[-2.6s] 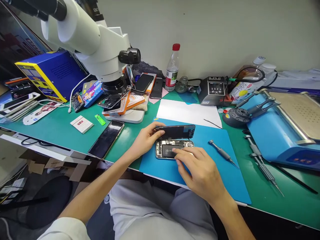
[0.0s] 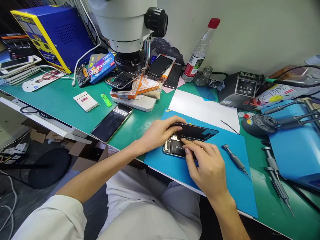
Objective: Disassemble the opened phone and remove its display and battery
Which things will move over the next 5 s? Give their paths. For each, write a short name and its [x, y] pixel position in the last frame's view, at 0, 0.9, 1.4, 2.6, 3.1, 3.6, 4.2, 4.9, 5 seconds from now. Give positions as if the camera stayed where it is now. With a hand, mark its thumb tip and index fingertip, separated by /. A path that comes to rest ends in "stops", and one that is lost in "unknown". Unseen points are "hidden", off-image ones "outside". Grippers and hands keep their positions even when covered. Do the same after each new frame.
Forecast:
right hand: [187, 149]/[183, 145] [185, 147]/[181, 145] [185, 140]/[181, 140] [189, 145]/[184, 142] [185, 147]/[179, 145] [189, 149]/[185, 145] [188, 148]/[185, 145] [193, 147]/[190, 142] [190, 148]/[186, 144]

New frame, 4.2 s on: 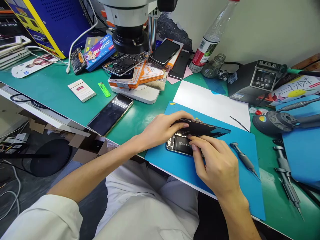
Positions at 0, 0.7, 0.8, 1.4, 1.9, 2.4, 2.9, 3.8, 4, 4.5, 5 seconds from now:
left hand: [186, 124]/[195, 122] [187, 124]/[194, 121] [187, 124]/[194, 122] [187, 127]/[193, 125] [188, 127]/[193, 125] [187, 126]/[194, 125] [188, 125]/[194, 123] [190, 126]/[193, 124] [192, 122]/[191, 124] [188, 122]/[191, 117] [182, 126]/[190, 111]
right hand: [195, 146]/[192, 143] [201, 144]/[198, 140] [198, 146]/[193, 141] [223, 155]/[220, 150] [216, 150]/[213, 146] [214, 148]/[210, 146] [217, 148]/[210, 145] [296, 176]/[285, 165] [264, 165]/[258, 154] [255, 157]/[250, 147] [246, 151]/[240, 143]

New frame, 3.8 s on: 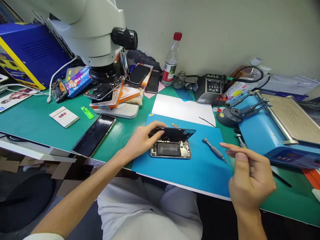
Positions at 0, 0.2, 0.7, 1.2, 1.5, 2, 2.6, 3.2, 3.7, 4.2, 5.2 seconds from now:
left hand: [164, 131]/[166, 129] [163, 127]/[165, 129] [162, 128]/[165, 123] [159, 132]/[163, 119] [159, 132]/[162, 118] [159, 132]/[163, 120] [159, 132]/[164, 122] [159, 136]/[165, 127] [158, 134]/[165, 125] [157, 136]/[165, 130] [157, 133]/[160, 119]
right hand: [236, 153]/[230, 147] [222, 150]/[218, 143] [217, 145]/[214, 138] [211, 142]/[208, 137] [211, 142]/[208, 136] [214, 144]/[214, 136] [176, 150]/[167, 145] [203, 136]/[202, 122] [214, 125]/[212, 121] [232, 119]/[242, 121] [204, 129]/[200, 125]

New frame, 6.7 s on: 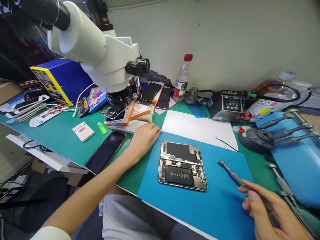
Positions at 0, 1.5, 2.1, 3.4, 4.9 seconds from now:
small metal connector bracket: hidden [175, 187] [176, 163] stops
left hand: [159, 131]/[160, 133] [173, 184]/[170, 179] [164, 166]/[172, 162] [164, 168]/[175, 163] [170, 171]/[177, 164]
right hand: [250, 194]/[244, 181] [183, 188]/[177, 184] [184, 166]/[181, 163] [184, 171]/[180, 165] [232, 180]/[231, 167]

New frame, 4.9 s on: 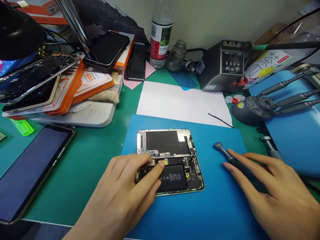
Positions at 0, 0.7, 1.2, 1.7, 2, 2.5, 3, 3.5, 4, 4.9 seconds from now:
gray precision screwdriver: [235, 162] [198, 140] [162, 119] [165, 119] [157, 120] [172, 115] [184, 164] [184, 161] [186, 163] [187, 163]

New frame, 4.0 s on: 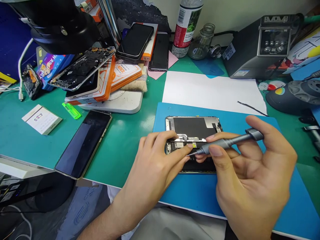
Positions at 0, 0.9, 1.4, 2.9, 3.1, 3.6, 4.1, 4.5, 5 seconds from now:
gray precision screwdriver: [226, 143] [227, 143] [231, 143] [223, 135] [218, 134] [217, 137] [221, 135] stops
right hand: [212, 145]/[249, 117] [213, 145]/[253, 116] [214, 144]/[261, 112] [201, 141]/[236, 108] [218, 141]/[242, 112] [222, 136]/[228, 110] [223, 137]/[238, 113] [224, 137]/[232, 113] [222, 135]/[233, 110]

